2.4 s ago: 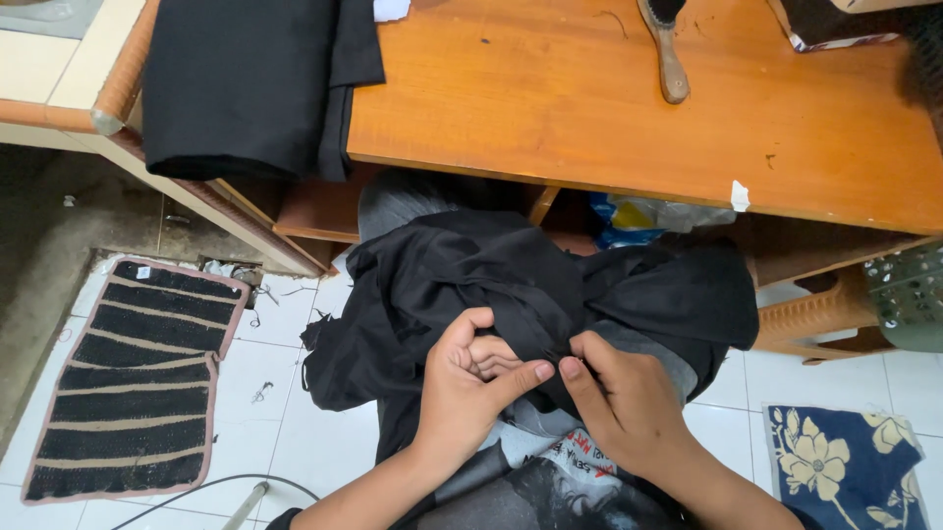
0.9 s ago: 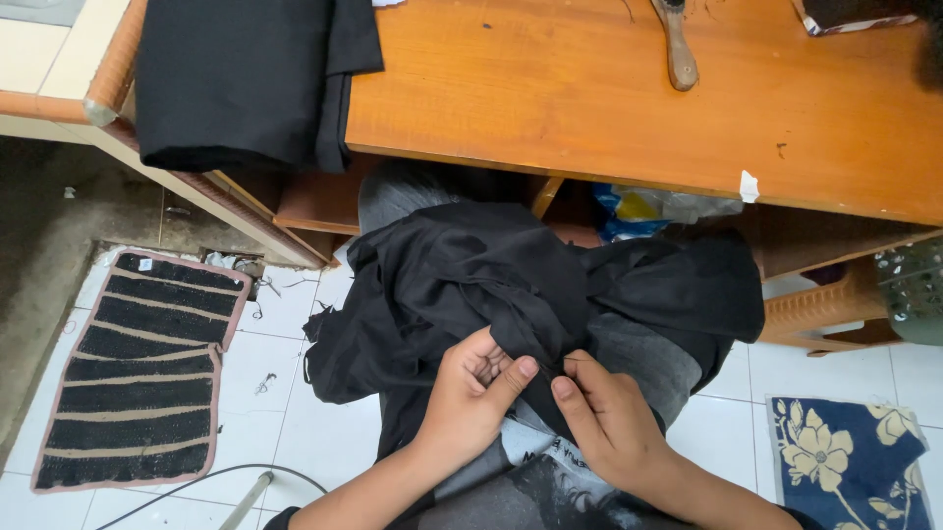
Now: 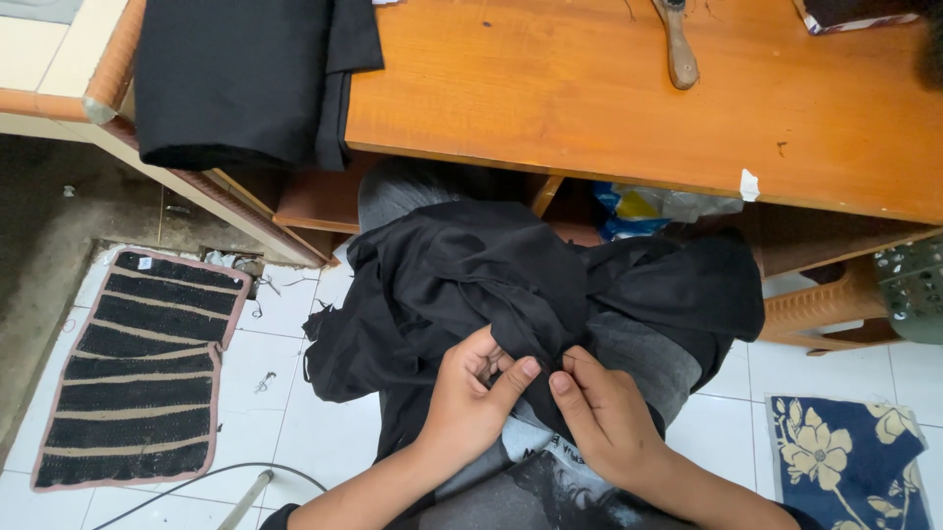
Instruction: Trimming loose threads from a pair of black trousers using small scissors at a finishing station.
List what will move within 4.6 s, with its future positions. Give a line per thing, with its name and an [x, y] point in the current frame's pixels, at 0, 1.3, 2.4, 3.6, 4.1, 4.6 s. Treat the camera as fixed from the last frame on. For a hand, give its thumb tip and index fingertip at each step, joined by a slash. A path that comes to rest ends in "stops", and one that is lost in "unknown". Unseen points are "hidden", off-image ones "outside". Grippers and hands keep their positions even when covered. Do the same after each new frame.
black trousers: [498, 297] [495, 295] [496, 298] [499, 295] [499, 278] [504, 287]
small thread scissors: hidden hidden hidden [637, 328] [672, 280] [683, 352]
thin black fabric strip: hidden hidden hidden [599, 315] [612, 284] [574, 323]
left hand: [537, 358]/[537, 361] [538, 360]/[536, 363] [544, 366]/[529, 374] [533, 355]/[500, 379] [554, 347]/[565, 327] [504, 318]/[514, 337]
right hand: [558, 376]/[565, 404] [557, 371]/[568, 397] [558, 370]/[566, 395] [566, 337]/[600, 329] [577, 294]/[641, 299] [611, 358]/[669, 363]

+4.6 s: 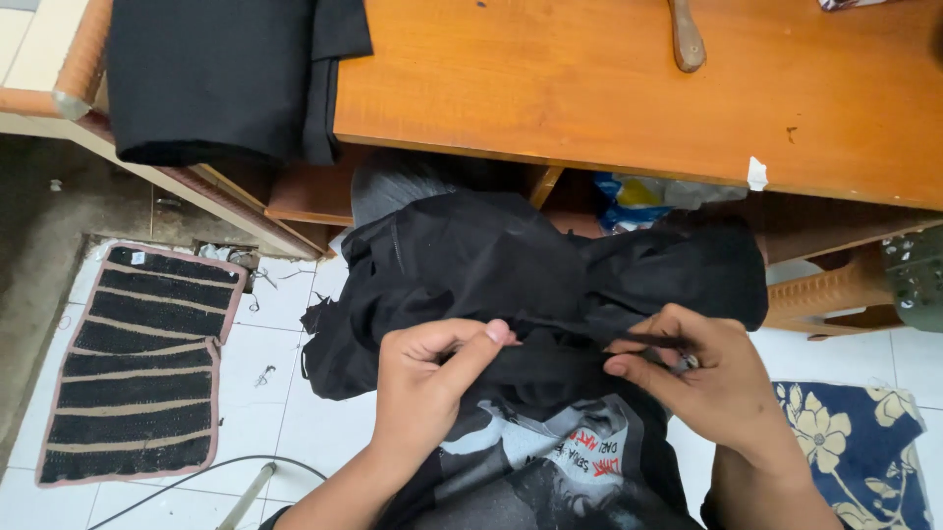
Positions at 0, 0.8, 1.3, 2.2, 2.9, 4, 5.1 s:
small thread scissors: [688, 358] [697, 429] [666, 499] [723, 327] [572, 379] [566, 379] [564, 375]
thin black fabric strip: [575, 330] hidden hidden [479, 393] [500, 399] stops
left hand: [501, 327]/[511, 346] [436, 441]/[443, 414] [479, 348]/[485, 368] [541, 377]/[537, 357] [556, 379]/[556, 369] [556, 384]/[555, 374] [557, 382]/[551, 375]
right hand: [613, 364]/[674, 369] [618, 401]/[662, 422] [623, 439]/[619, 431] [758, 375]/[702, 332] [571, 343]/[597, 359] [570, 327]/[618, 366] [578, 325]/[624, 366]

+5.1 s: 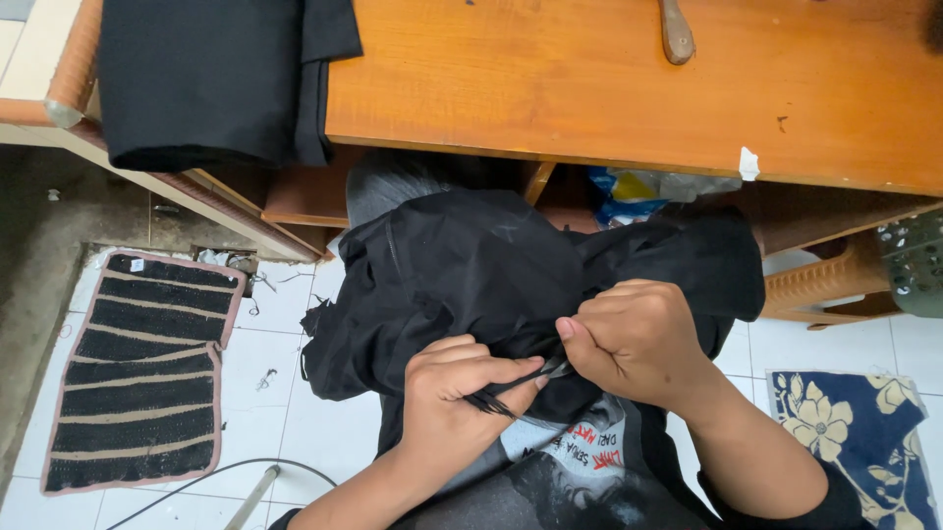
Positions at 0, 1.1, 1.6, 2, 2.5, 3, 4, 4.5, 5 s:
small thread scissors: [554, 367] [547, 367] [550, 375] [543, 371] [540, 370] [539, 372] [533, 372] [521, 374] [520, 371]
left hand: [548, 374]/[541, 366] [542, 373]/[538, 369] [532, 371]/[534, 375] [528, 368]/[533, 370] [529, 370]/[535, 368] [533, 369]/[535, 370] [529, 365]/[533, 370] [515, 370]/[530, 367] [516, 369]/[527, 368]
right hand: [567, 316]/[614, 356] [561, 321]/[599, 360] [564, 317]/[606, 357] [557, 320]/[600, 363] [559, 322]/[598, 364] [555, 322]/[590, 363] [551, 324]/[591, 366] [539, 326]/[579, 367] [540, 327]/[578, 367]

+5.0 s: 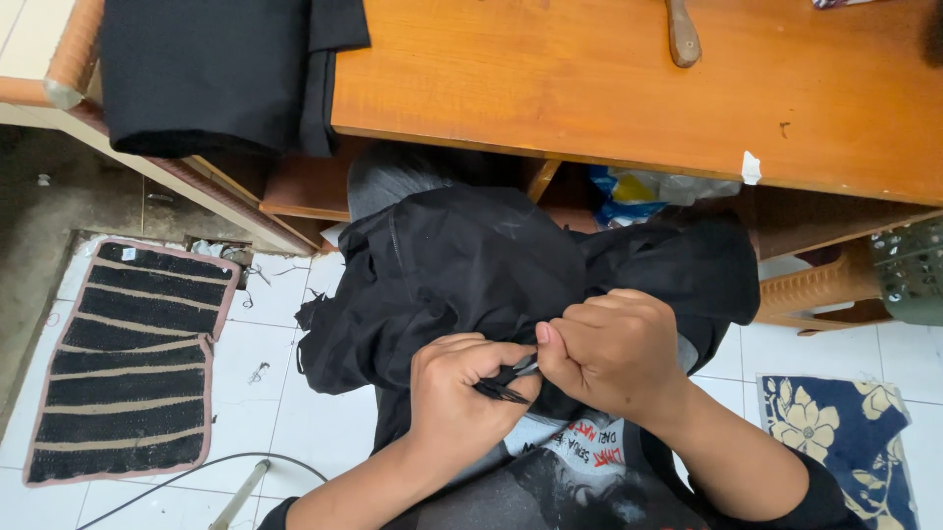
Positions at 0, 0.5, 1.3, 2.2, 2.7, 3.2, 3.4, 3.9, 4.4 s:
black trousers: [497, 286] [497, 286] [494, 288] [495, 293] [488, 281] [503, 298] [495, 298] [484, 303] [493, 300]
small thread scissors: [528, 365] [526, 365] [527, 359] [662, 355] [672, 343] [629, 381] [621, 393] [620, 430] [661, 477]
thin black fabric strip: [497, 387] [497, 386] [495, 384] [479, 294] [494, 304] [508, 313] [513, 317] [549, 332] [561, 342]
left hand: [523, 363]/[534, 362] [523, 360]/[533, 365] [529, 355]/[531, 355] [470, 293]/[479, 301] [553, 327]/[531, 265] [441, 315]/[431, 330] [484, 378]/[442, 440] [515, 361]/[524, 382] [513, 356]/[518, 378]
right hand: [548, 321]/[585, 362] [547, 321]/[584, 362] [552, 312]/[589, 359] [599, 370]/[663, 357] [584, 331]/[663, 350] [559, 389]/[622, 389] [557, 386]/[618, 397] [542, 419]/[613, 419] [569, 426]/[624, 449]

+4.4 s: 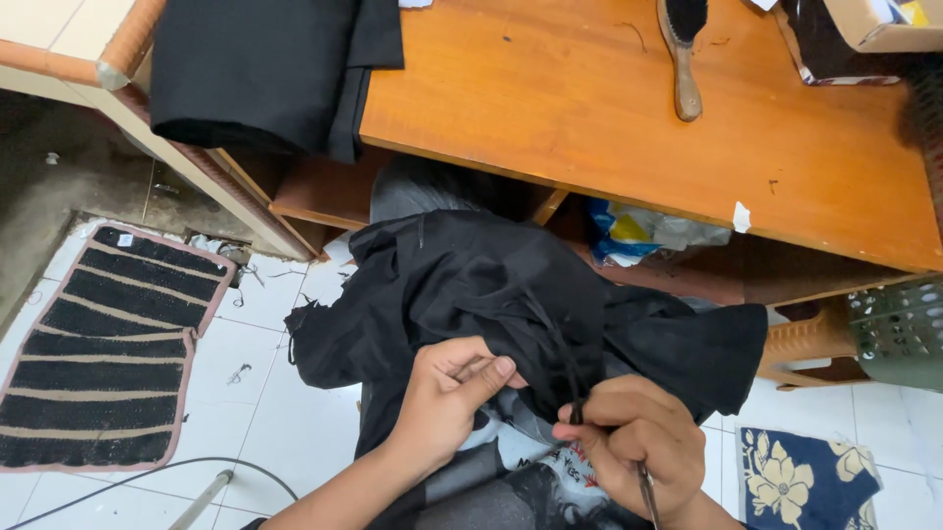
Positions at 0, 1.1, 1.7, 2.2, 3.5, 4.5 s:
small thread scissors: [647, 486] [763, 388] [655, 323] [689, 350] [637, 335] [606, 356]
thin black fabric strip: [560, 353] [776, 373] hidden hidden hidden hidden
left hand: [516, 360]/[518, 383] [522, 380]/[518, 357] [534, 389]/[531, 360] [548, 400]/[541, 377] [502, 359]/[545, 354] [503, 354]/[470, 407]
right hand: [562, 433]/[613, 457] [710, 395]/[729, 408] [584, 335]/[642, 346] [643, 336]/[674, 361] [577, 332]/[617, 359] [543, 355]/[594, 374]

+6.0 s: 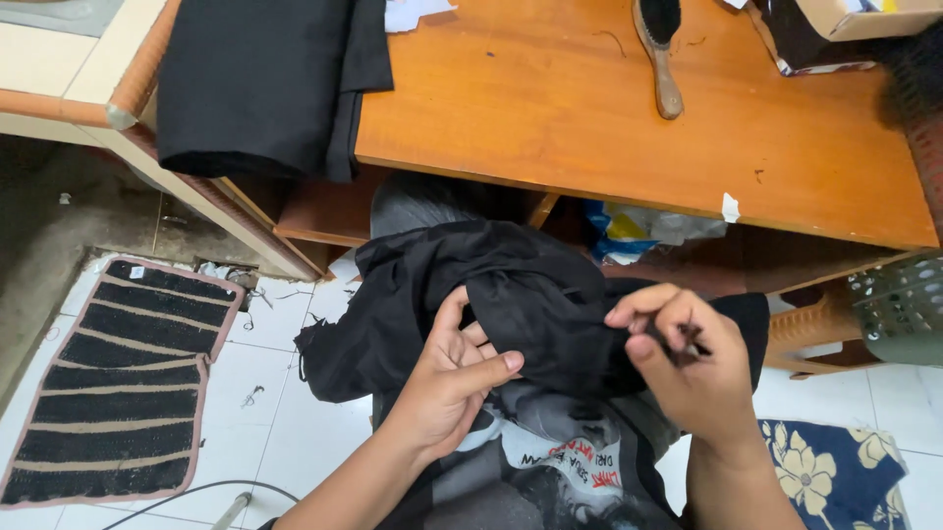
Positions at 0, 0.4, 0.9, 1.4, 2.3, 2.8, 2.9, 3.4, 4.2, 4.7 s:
small thread scissors: [688, 347] [652, 402] [688, 399] [772, 398] [626, 367] [611, 368] [610, 368] [609, 365] [604, 360] [585, 391]
left hand: [518, 359]/[489, 291] [490, 364]/[493, 338] [546, 385]/[551, 359] [580, 349]/[590, 324] [590, 373]/[580, 336] [592, 376]/[588, 334] [592, 376]/[586, 335] [591, 374]/[585, 334] [592, 377]/[588, 336] [565, 377]/[513, 417]
right hand: [633, 334]/[675, 354] [572, 386]/[646, 406] [623, 368]/[674, 407] [667, 353]/[745, 400] [666, 333]/[693, 403] [657, 331]/[668, 397] [654, 330]/[665, 396] [647, 328]/[660, 394] [640, 328]/[650, 390] [615, 382]/[569, 424]

